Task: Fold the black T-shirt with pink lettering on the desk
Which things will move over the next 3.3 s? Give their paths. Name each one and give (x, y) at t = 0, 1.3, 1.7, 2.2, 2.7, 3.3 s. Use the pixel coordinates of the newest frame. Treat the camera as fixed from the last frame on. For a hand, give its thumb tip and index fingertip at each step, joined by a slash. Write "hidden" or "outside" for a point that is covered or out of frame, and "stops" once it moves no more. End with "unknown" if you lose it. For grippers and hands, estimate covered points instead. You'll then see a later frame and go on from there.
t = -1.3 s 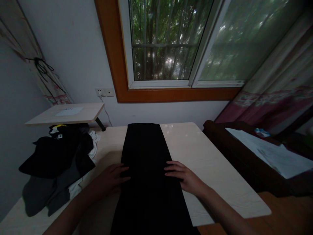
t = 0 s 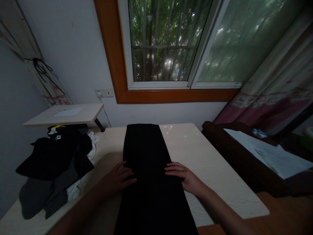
black T-shirt: (149, 176) (143, 151) (142, 155) (144, 158) (145, 174) (144, 173)
left hand: (127, 181)/(138, 181) (122, 143)/(125, 143) (125, 155)/(117, 145) (123, 180)/(120, 157) unknown
right hand: (172, 183)/(166, 175) (162, 135)/(158, 137) (160, 152)/(161, 142) (168, 173)/(163, 168) (168, 166)/(162, 159) (158, 136)/(156, 134)

